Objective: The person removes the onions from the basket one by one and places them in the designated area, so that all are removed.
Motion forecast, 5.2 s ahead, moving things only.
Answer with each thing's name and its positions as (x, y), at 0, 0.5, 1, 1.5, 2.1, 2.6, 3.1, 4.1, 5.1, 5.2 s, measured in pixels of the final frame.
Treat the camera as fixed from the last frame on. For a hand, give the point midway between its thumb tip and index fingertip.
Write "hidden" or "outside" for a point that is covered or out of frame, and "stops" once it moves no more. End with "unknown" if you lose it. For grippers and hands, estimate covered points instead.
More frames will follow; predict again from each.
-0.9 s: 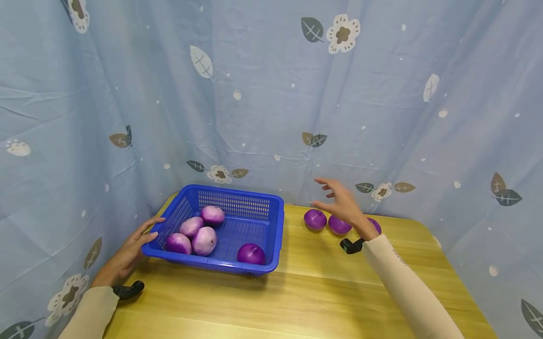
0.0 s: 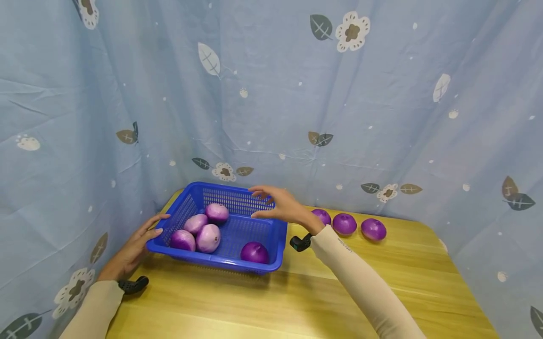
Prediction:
purple onion: (255, 253) (255, 253) (252, 253) (250, 250) (241, 238) (245, 218) (261, 213) (299, 212) (320, 229) (322, 231)
right hand: (247, 205) (235, 239) (248, 255) (245, 256) (233, 242) (239, 220) (257, 213) (296, 212) (316, 228) (318, 229)

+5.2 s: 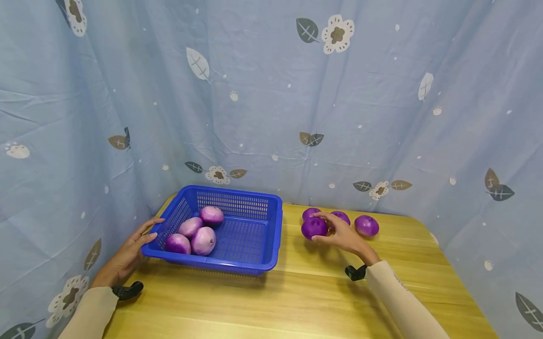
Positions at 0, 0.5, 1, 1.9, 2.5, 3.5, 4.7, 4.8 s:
right hand: (311, 228) (311, 234) (313, 236) (308, 217) (274, 203) (212, 219) (200, 235) (200, 236)

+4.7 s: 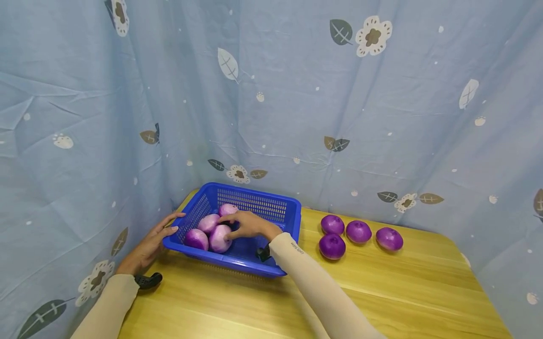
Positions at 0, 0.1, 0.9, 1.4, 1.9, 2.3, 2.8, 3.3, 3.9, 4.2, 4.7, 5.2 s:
purple onion with pale base: (221, 238) (220, 238) (227, 236) (224, 246) (226, 243) (230, 230) (244, 221) (260, 216) (273, 216) (282, 215) (296, 214) (309, 216)
right hand: (218, 232) (218, 233) (228, 235) (222, 247) (222, 245) (225, 233) (238, 222) (255, 217) (269, 215) (277, 215) (292, 213) (303, 215)

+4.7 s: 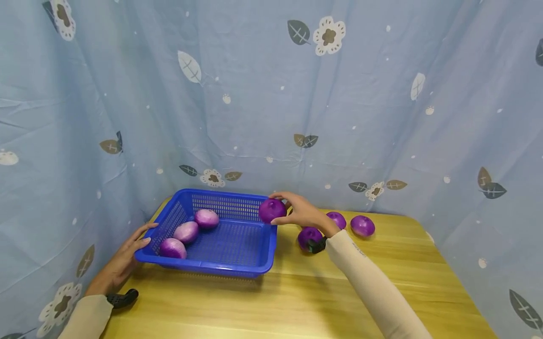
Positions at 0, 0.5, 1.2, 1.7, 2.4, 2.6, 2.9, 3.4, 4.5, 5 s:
purple onion with pale base: (272, 211) (284, 211) (303, 213) (318, 221) (336, 232) (338, 236) (340, 240) stops
right hand: (268, 210) (279, 210) (299, 213) (315, 220) (333, 231) (335, 235) (337, 240) (337, 244) (336, 222) (309, 207)

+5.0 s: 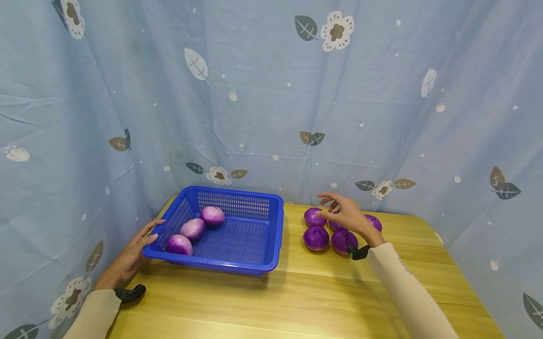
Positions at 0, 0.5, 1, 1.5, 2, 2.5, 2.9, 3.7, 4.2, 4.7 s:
purple onion with pale base: (213, 216) (213, 216) (213, 216) (213, 216) (213, 216) (212, 216) (214, 217) (220, 221) (222, 221) (224, 223)
right hand: (315, 206) (274, 199) (244, 201) (226, 204) (219, 207) (214, 212) (209, 218) (214, 222) (217, 224) (217, 225)

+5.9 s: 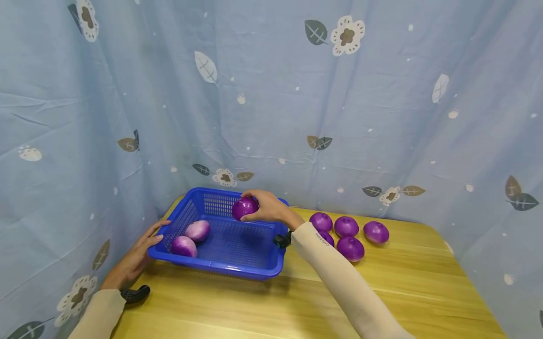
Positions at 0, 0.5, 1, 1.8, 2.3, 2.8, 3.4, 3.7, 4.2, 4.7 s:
purple onion with pale base: (245, 208) (260, 207) (277, 208) (296, 210) (313, 214) (333, 220) (360, 230) (373, 237) (383, 249) (381, 254)
right hand: (238, 209) (253, 208) (272, 209) (291, 210) (308, 213) (329, 220) (357, 230) (370, 237) (382, 247) (380, 252)

